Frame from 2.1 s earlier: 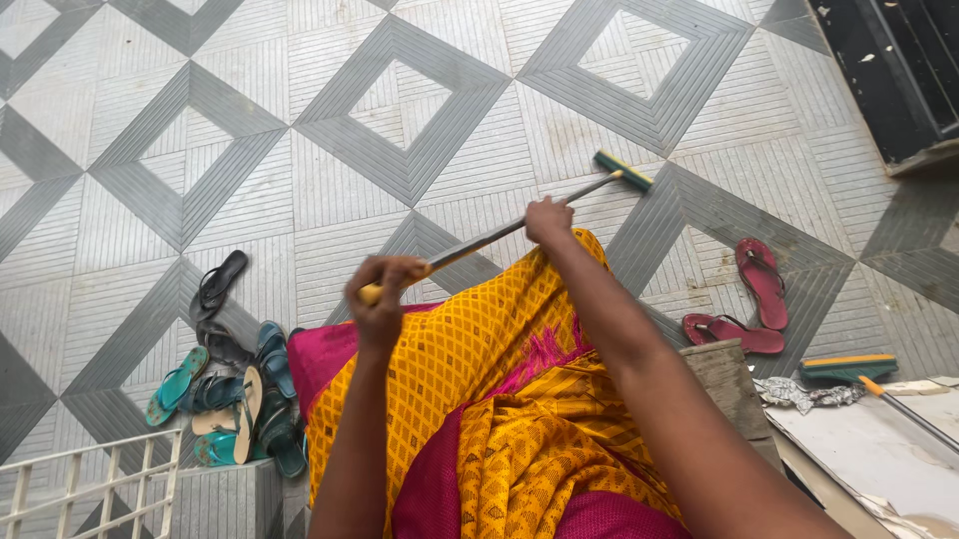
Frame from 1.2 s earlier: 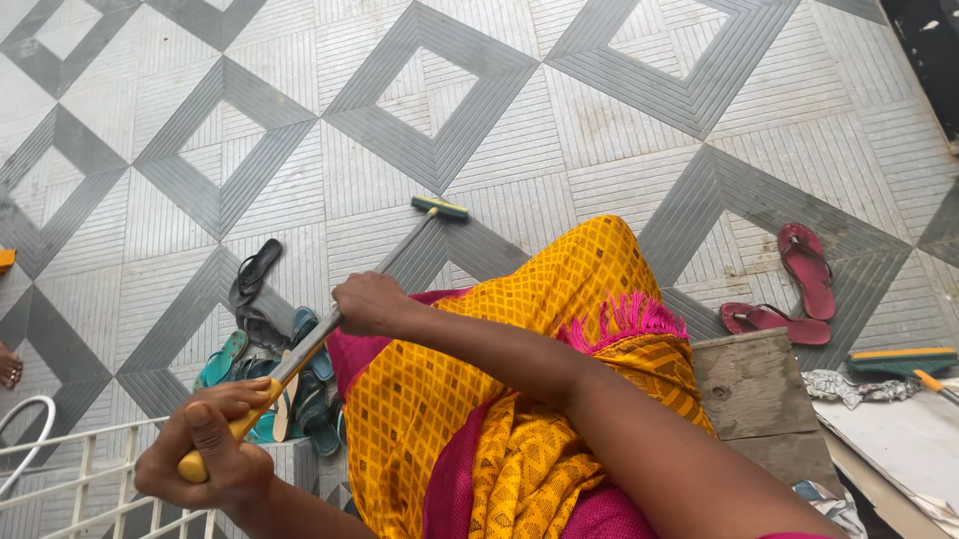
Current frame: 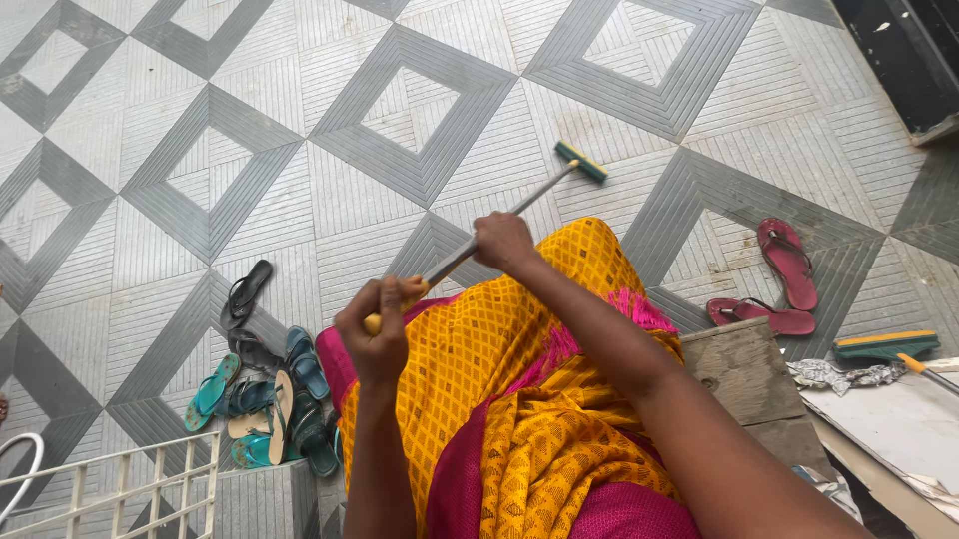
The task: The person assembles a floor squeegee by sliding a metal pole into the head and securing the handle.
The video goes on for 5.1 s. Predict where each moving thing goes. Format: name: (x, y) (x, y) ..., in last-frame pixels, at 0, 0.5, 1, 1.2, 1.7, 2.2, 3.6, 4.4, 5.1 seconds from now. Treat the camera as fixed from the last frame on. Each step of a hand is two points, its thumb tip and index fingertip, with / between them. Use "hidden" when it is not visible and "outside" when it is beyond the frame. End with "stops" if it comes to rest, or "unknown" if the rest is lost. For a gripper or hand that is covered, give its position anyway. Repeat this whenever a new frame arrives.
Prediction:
green and yellow floor squeegee with metal pole and yellow grip: (482, 241) (375, 358) (397, 264) (388, 321) (412, 271) (412, 330) (443, 267) (487, 243) (464, 263)
left hand: (392, 279)/(415, 286) (306, 530)/(313, 533) (394, 317)/(388, 348) (362, 412)/(357, 449) (445, 338)/(426, 360) (409, 456)/(386, 477) (413, 351)/(418, 355) (450, 317)/(454, 325) (389, 325)/(409, 333)
right hand: (478, 247)/(485, 239) (379, 378)/(382, 354) (413, 273)/(394, 247) (384, 319)/(398, 310) (408, 274)/(412, 262) (409, 331)/(423, 318) (414, 308)/(434, 302) (456, 268)/(474, 272) (431, 271)/(449, 282)

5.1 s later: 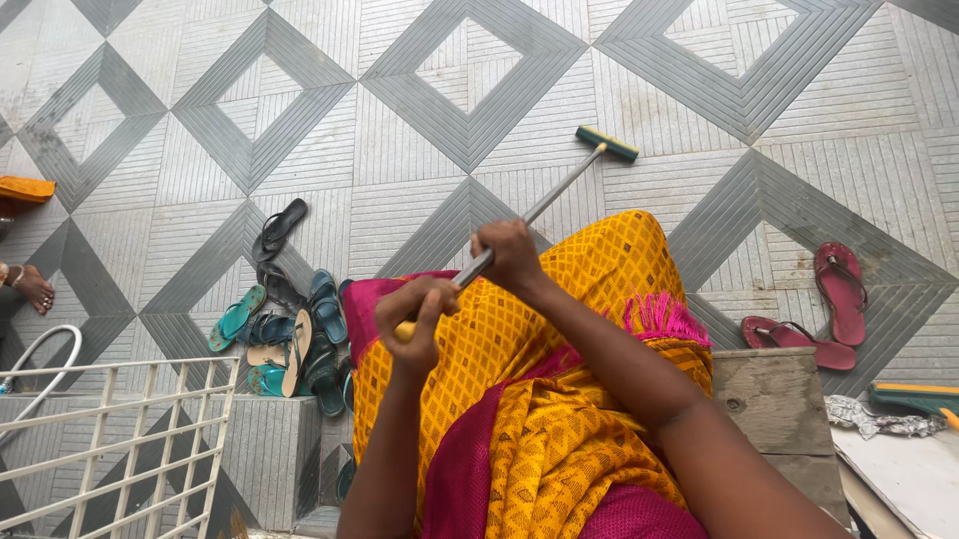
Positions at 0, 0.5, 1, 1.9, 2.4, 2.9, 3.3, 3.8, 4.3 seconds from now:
green and yellow floor squeegee with metal pole and yellow grip: (509, 237) (580, 188) (438, 295) (644, 205) (486, 280) (440, 286) (593, 218) (524, 248) (460, 272)
left hand: (432, 293)/(450, 303) (519, 256)/(524, 265) (275, 428)/(294, 423) (568, 263)/(572, 273) (305, 382)/(321, 373) unknown
right hand: (472, 241)/(489, 255) (538, 228)/(550, 217) (402, 353)/(396, 335) (605, 234)/(606, 219) (422, 336)/(419, 323) (403, 328)/(403, 324) (570, 212)/(576, 203) (490, 245)/(501, 251) (443, 267)/(458, 270)

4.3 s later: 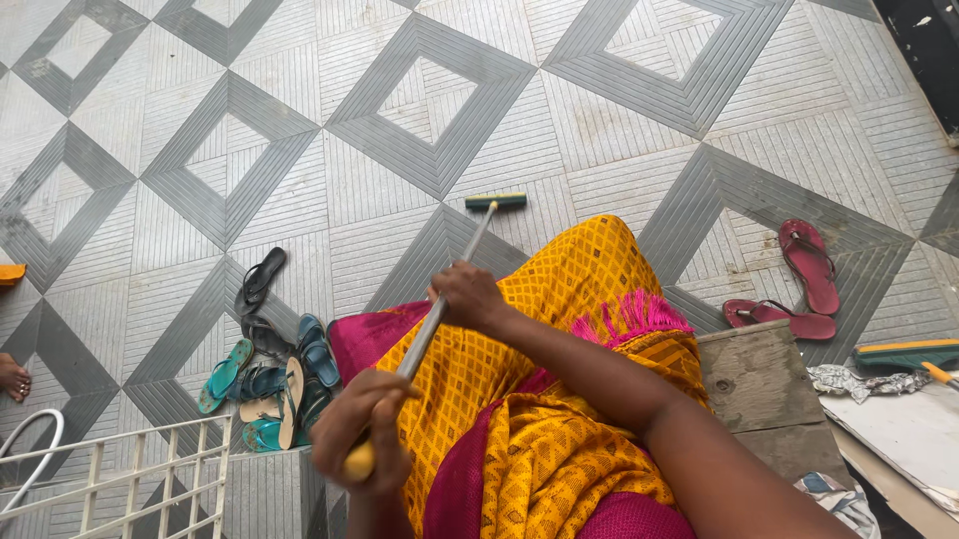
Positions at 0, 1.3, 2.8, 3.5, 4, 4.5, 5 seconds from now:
green and yellow floor squeegee with metal pole and yellow grip: (447, 293) (432, 318) (428, 228) (426, 322) (456, 188) (419, 288) (411, 190)
left hand: (386, 395)/(397, 398) (434, 425)/(434, 434) (475, 303)/(469, 307) (388, 480)/(388, 479) (475, 257)/(469, 265) (387, 412)/(400, 415) (415, 247)/(412, 252)
right hand: (430, 292)/(445, 294) (429, 329)/(433, 317) (441, 285)/(430, 259) (450, 305)/(444, 279) (477, 285)/(480, 256) (471, 296)/(472, 278) (467, 300)/(468, 293)

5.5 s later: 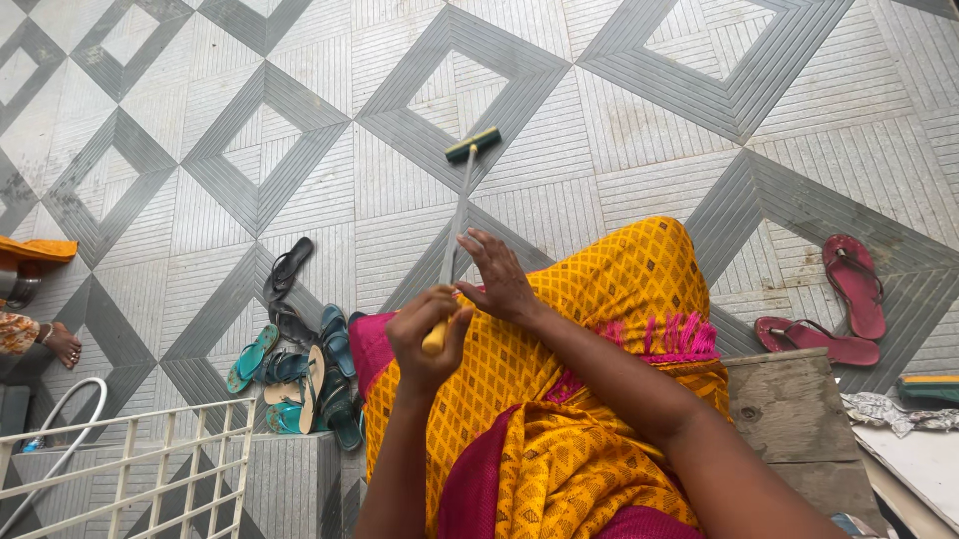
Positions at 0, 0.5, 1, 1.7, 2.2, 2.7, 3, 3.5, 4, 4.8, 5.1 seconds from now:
green and yellow floor squeegee with metal pole and yellow grip: (457, 228) (486, 161) (494, 117) (475, 155) (466, 160) (442, 159) (434, 157) (429, 153) (417, 150) (384, 156) (422, 149)
left hand: (468, 304)/(457, 310) (527, 211)/(513, 209) (541, 196)/(500, 110) (515, 174)/(507, 171) (502, 173)/(490, 170) (474, 179)/(466, 168) (474, 189)/(458, 158) (473, 178)/(462, 167) (465, 173)/(448, 170) (437, 197)/(418, 157) (474, 173)/(467, 162)
right hand: (462, 282)/(468, 240) (478, 197)/(482, 167) (507, 144)/(510, 141) (485, 180)/(492, 163) (474, 192)/(489, 167) (463, 196)/(468, 176) (456, 188)/(460, 171) (464, 183)/(472, 157) (474, 171)/(467, 152) (455, 198)/(447, 174) (504, 161)/(495, 140)

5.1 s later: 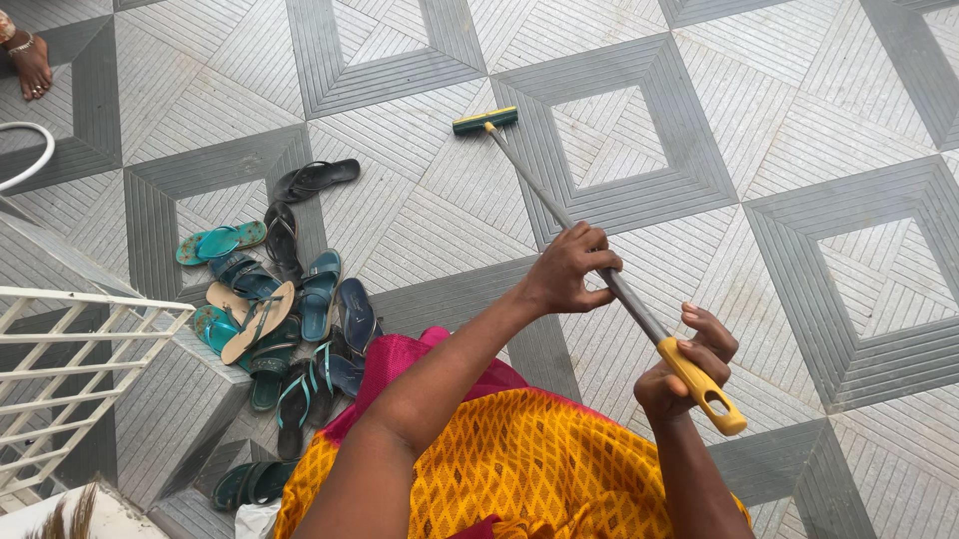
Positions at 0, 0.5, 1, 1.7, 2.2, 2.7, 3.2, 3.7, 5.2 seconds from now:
green and yellow floor squeegee with metal pole and yellow grip: (580, 241) (579, 245) (579, 236) (615, 266) (627, 269) (581, 241) (603, 242) (619, 250) (673, 333)
left hand: (607, 289)/(609, 269) (599, 276)/(602, 252) (598, 269)/(607, 236) (626, 321)/(654, 268) (626, 323)/(654, 261) (567, 262)/(605, 231) (585, 278)/(595, 216) (583, 282)/(585, 219) (665, 337)/(658, 324)
right hand: (675, 383)/(679, 339) (667, 365)/(674, 316) (707, 341)/(709, 294) (807, 364)/(813, 327) (843, 353)/(843, 314) (747, 304)/(769, 268) (732, 296)/(749, 280) (719, 292)/(722, 280) (835, 443)/(835, 402)

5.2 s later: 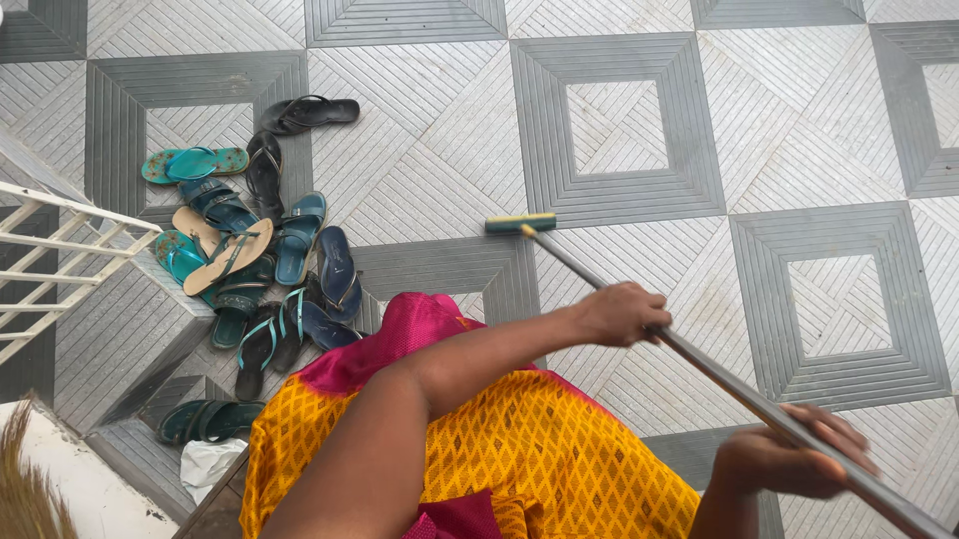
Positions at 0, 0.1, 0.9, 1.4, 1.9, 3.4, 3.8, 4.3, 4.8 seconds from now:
green and yellow floor squeegee with metal pole and yellow grip: (674, 340) (659, 312) (632, 305) (625, 267) (642, 203) (634, 253) (644, 184) (636, 184) (619, 259)
left hand: (660, 342)/(655, 328) (636, 295)/(644, 282) (626, 318)/(629, 292) (618, 295)/(634, 259) (618, 286)/(646, 246) (632, 319)/(641, 289) (622, 270)/(635, 220) (619, 262)/(633, 227) (632, 318)/(617, 305)
right hand: (822, 466)/(822, 428) (739, 410)/(752, 386) (618, 342)/(634, 328) (591, 309)/(623, 295) (598, 286)/(621, 274) (567, 408)/(604, 362) (571, 304)/(607, 272) (562, 318)/(604, 278) (608, 343)/(671, 287)

